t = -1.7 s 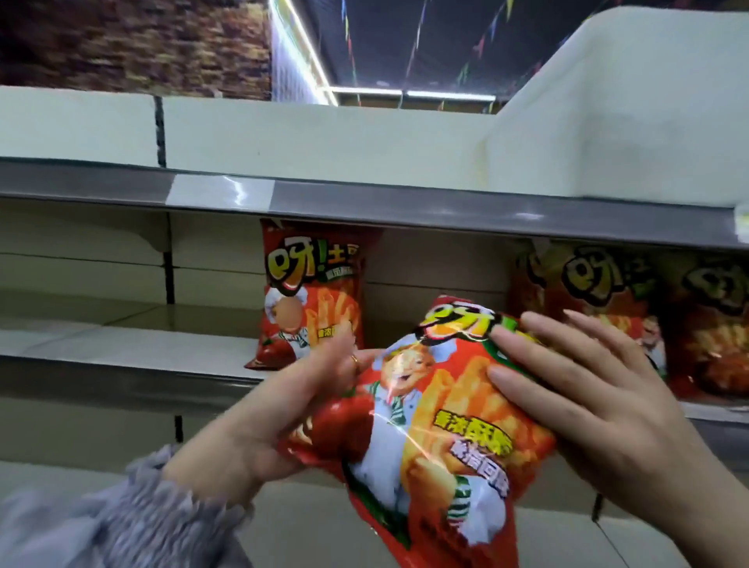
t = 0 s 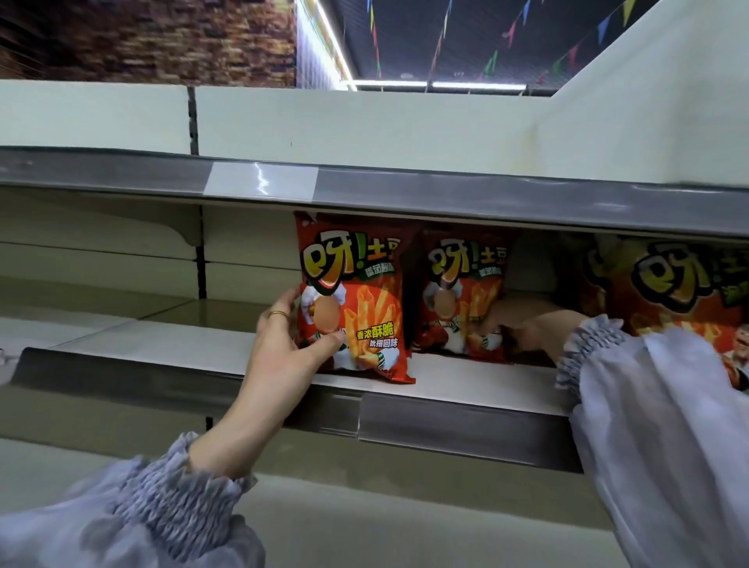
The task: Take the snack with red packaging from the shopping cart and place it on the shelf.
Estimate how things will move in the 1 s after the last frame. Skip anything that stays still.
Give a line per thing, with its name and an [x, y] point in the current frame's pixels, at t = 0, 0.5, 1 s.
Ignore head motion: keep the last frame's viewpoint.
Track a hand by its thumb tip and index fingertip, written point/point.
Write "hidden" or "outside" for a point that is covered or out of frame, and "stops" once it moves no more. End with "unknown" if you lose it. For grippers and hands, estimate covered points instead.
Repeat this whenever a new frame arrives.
left hand: [343, 334]/[301, 283] [351, 335]/[305, 282] [357, 336]/[305, 280]

